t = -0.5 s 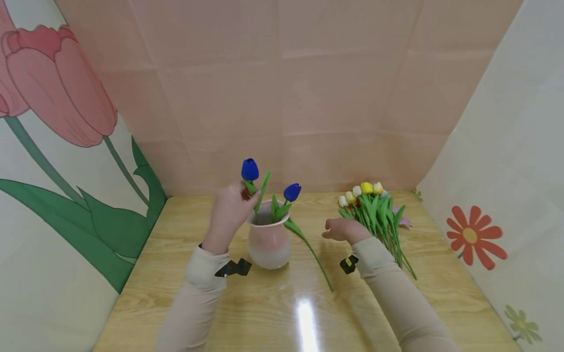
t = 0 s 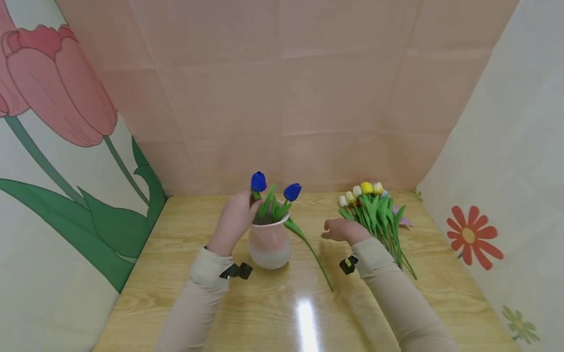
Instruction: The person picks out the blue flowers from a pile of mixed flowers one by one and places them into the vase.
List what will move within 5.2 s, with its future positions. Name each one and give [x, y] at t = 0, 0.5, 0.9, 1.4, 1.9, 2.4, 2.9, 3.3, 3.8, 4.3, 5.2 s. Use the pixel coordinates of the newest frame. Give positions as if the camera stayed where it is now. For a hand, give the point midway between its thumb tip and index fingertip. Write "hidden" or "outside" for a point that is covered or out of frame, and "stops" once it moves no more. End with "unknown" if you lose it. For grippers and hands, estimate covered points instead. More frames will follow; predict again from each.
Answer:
blue tulip with green stem: [258, 188] [264, 198] [263, 201] [261, 204] [276, 214] stops
blue tulip with green stem: [300, 233] [300, 233] [300, 233] [300, 233] [300, 233] [300, 233] [300, 233] [300, 233] [296, 228] [305, 225] [334, 181]
left hand: [275, 201] [276, 210] [278, 213] [272, 205] [252, 225] [265, 254] [275, 257] stops
right hand: [338, 233] [338, 233] [337, 234] [337, 234] [336, 234] [338, 235] [336, 238] [329, 240] [318, 232] [326, 232] [354, 192]

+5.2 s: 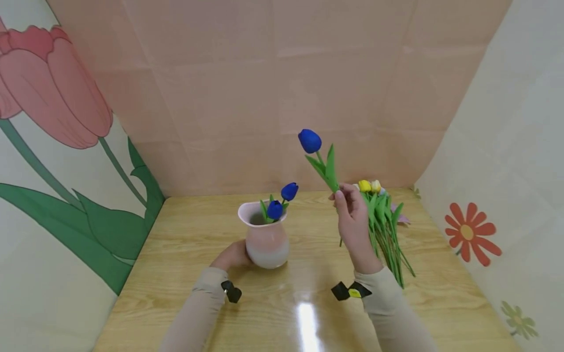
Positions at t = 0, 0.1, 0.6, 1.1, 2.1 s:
blue tulip with green stem: [330, 180] [328, 183] [320, 196] [311, 198] [294, 209]
left hand: [273, 257] [273, 257] [252, 232] [288, 190] [309, 207]
right hand: [351, 190] [349, 192] [343, 204] [335, 207] [349, 181]

